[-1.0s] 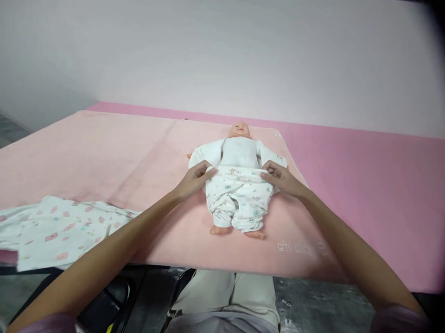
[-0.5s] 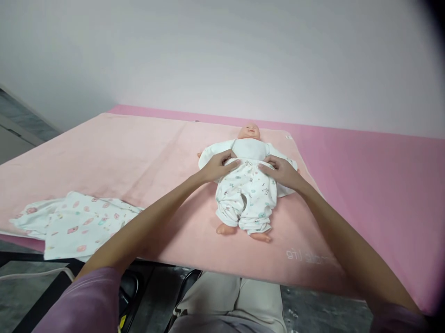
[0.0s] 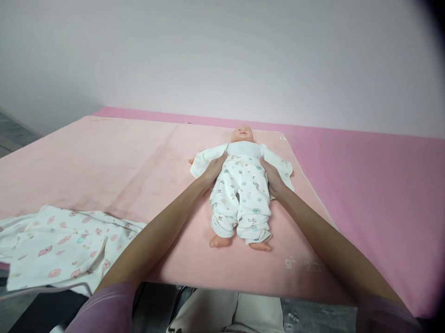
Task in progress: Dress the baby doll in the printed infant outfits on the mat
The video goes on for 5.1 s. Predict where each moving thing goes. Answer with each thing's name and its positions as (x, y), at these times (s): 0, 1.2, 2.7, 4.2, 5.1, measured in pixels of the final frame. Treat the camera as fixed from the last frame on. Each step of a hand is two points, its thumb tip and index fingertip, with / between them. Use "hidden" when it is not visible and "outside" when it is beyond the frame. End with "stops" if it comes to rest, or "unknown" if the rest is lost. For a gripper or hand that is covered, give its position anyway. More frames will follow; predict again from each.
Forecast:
white printed baby pants: (241, 192) (243, 189) (245, 184) (245, 198) (243, 193)
left hand: (230, 153)/(231, 166) (231, 146)/(227, 156) (217, 224)/(218, 222) (219, 190)/(222, 187) (222, 191)/(217, 194)

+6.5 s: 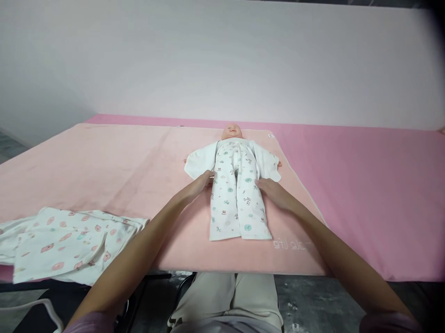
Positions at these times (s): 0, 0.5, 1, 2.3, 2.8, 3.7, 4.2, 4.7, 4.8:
white printed baby pants: (237, 185) (239, 182) (239, 168) (239, 190) (232, 198) (227, 204) stops
left hand: (221, 173)/(228, 177) (232, 193)/(231, 189) (218, 162)/(222, 167) (219, 222)/(222, 209) (218, 248)/(217, 245) (204, 218)/(205, 194) (194, 162)/(190, 167) (222, 174)/(221, 166) (216, 174)/(216, 169)
right hand: (256, 184)/(256, 193) (250, 199)/(247, 193) (270, 170)/(263, 169) (260, 217)/(252, 212) (262, 243)/(257, 227) (275, 219)/(272, 201) (270, 164)/(276, 171) (241, 175)/(246, 165) (247, 174)/(251, 170)

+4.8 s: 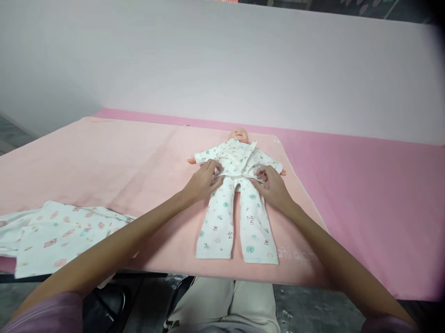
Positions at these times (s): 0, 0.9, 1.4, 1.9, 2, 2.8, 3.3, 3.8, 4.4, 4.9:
white printed baby shirt: (238, 159) (238, 167) (238, 162) (238, 166) (238, 165) (238, 172) (236, 164) stops
left hand: (222, 178)/(222, 173) (243, 153)/(234, 158) (230, 161)/(230, 160) (216, 187)/(213, 188) (215, 186)/(211, 193) (242, 159)/(233, 164) (241, 164)/(238, 166) stops
right hand: (253, 181)/(257, 176) (245, 146)/(251, 151) (260, 173)/(259, 170) (261, 191)/(267, 200) (263, 192)/(268, 202) (239, 164)/(248, 167) (244, 160)/(246, 161) (245, 158)/(244, 162) (242, 165)/(245, 160) (242, 165)/(243, 160)

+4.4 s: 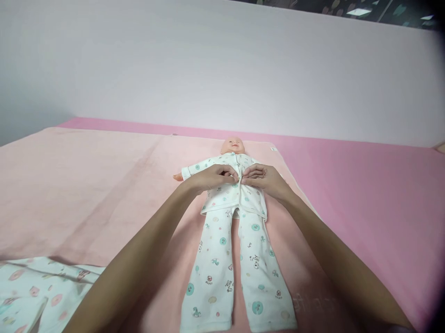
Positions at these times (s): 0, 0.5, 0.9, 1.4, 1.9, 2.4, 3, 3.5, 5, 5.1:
right hand: (241, 183)/(244, 176) (241, 183)/(241, 177) (240, 181)/(244, 179) (242, 182)/(240, 180) (241, 183)/(241, 172) (245, 185)/(233, 169) (240, 183)/(245, 175) (241, 182)/(241, 181) stops

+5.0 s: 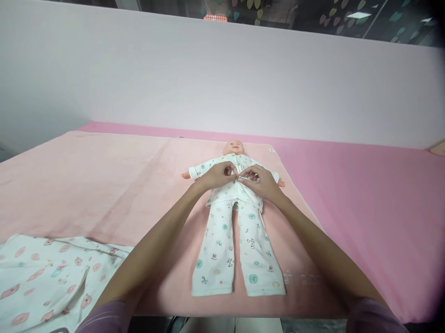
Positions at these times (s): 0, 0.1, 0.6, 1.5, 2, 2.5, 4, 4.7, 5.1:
left hand: (239, 178)/(236, 176) (238, 178)/(236, 177) (239, 177)/(234, 177) (237, 167)/(235, 168) (238, 167)/(235, 169) (237, 166)/(236, 168) (243, 162)/(235, 168) (242, 164)/(231, 169) (242, 163)/(231, 168)
right hand: (240, 180)/(242, 177) (240, 179)/(242, 177) (240, 179)/(240, 179) (243, 167)/(242, 165) (242, 165)/(243, 166) (240, 165)/(241, 164) (242, 165)/(243, 165) (241, 165)/(243, 167) (242, 160)/(243, 165)

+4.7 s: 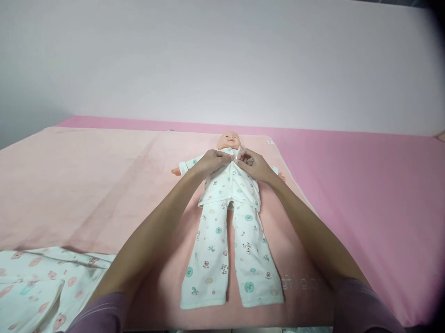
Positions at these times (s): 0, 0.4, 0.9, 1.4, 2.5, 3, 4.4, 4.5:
left hand: (236, 159)/(224, 165) (236, 157)/(224, 163) (228, 151)/(227, 146) (229, 146)/(231, 148) (231, 145)/(229, 148) (230, 145)/(228, 148) (224, 148)/(221, 148) (211, 151)/(208, 151)
right hand: (236, 161)/(238, 162) (236, 155)/(238, 160) (239, 151)/(240, 147) (231, 147)/(233, 146) (233, 149)/(232, 145) (233, 153)/(230, 145) (240, 148)/(243, 149) (252, 153)/(254, 154)

